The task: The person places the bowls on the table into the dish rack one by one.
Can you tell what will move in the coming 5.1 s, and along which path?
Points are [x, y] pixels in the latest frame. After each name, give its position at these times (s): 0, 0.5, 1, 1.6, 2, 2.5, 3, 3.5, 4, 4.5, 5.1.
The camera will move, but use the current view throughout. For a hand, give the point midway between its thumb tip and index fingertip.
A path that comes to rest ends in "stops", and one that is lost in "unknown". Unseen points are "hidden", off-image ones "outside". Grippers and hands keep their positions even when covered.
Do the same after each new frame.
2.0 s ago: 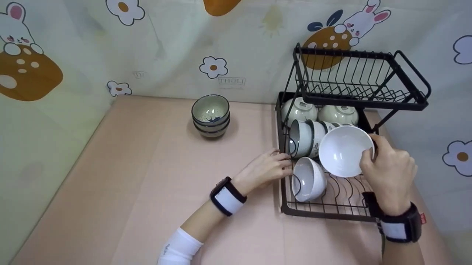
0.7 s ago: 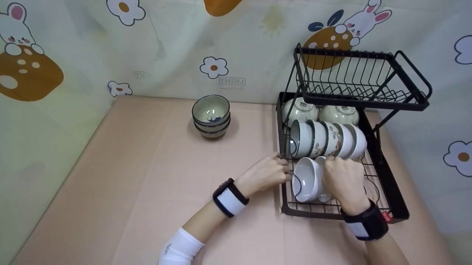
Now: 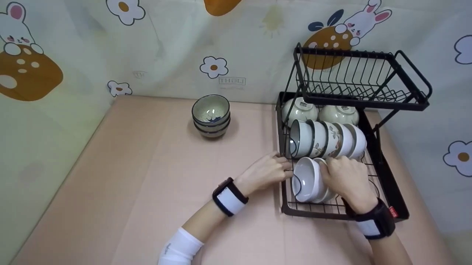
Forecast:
speckled green bowl with blue rim: [211, 111] [211, 111] [211, 111] [211, 110] [224, 106] [272, 123] [312, 154] [323, 164] [348, 153] [361, 161] [350, 173]
left hand: [282, 174] [265, 139] [218, 121] [214, 124] [226, 123] [265, 145] [295, 173] [303, 180] [295, 164] [282, 175] [282, 176]
right hand: [325, 169] [334, 159] [336, 156] [336, 152] [336, 152] [336, 146] [331, 149] [337, 161] [372, 150] [382, 152] [364, 167]

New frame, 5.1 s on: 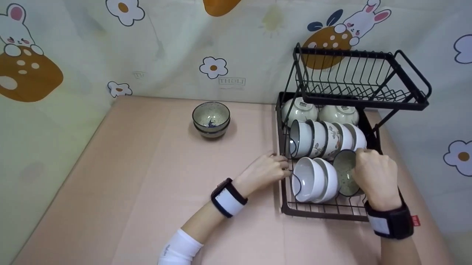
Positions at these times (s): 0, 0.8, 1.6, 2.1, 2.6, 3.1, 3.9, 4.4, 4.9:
speckled green bowl with blue rim: [350, 173] [339, 182] [341, 187] stops
speckled green bowl with blue rim: [211, 116] [211, 116] [211, 116] [211, 116] [211, 115] [231, 107] [306, 147] [319, 161] [336, 155]
left hand: [282, 176] [282, 176] [266, 142] [218, 127] [218, 129] [232, 125] [291, 168] [302, 181] [304, 170]
right hand: [363, 167] [343, 172] [339, 158] [332, 154] [330, 155] [330, 154] [330, 149] [334, 155] [357, 148]

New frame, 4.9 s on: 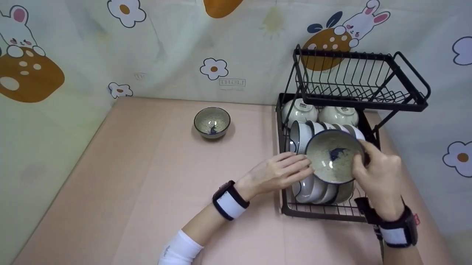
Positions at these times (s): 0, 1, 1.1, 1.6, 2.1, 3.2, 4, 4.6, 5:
speckled green bowl with blue rim: [336, 156] [373, 166] [371, 169] [358, 177] [354, 180] [351, 182] [357, 188] stops
left hand: [304, 171] [282, 180] [282, 180] [281, 180] [281, 180] [282, 181] [266, 146] [215, 135] [210, 138]
right hand: [356, 149] [395, 161] [393, 168] [373, 171] [363, 171] [359, 176] [352, 163] [328, 171] [327, 171]

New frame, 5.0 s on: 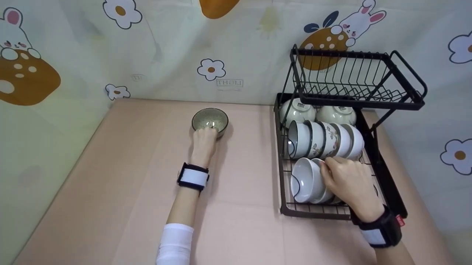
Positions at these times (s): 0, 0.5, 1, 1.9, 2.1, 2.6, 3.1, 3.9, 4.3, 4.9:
speckled green bowl with blue rim: [210, 122] [215, 120] [250, 115] [314, 160] [318, 165] [344, 154] [385, 149] [389, 169] [378, 176] [371, 180]
left hand: [208, 139] [212, 136] [241, 136] [292, 173] [296, 176] [304, 168] [281, 179] stops
right hand: [325, 171] [327, 169] [329, 162] [329, 154] [333, 158] [365, 148] [413, 145] [418, 170] [397, 177] [385, 177]

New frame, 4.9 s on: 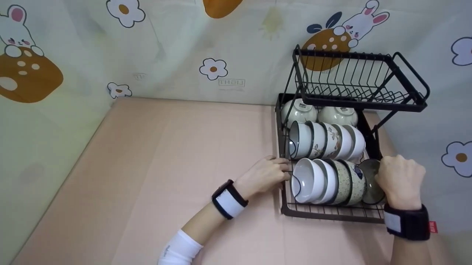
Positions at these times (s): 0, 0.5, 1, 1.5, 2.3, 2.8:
right hand: [387, 178] [375, 176] [368, 174] [368, 166] [338, 162] [286, 139]

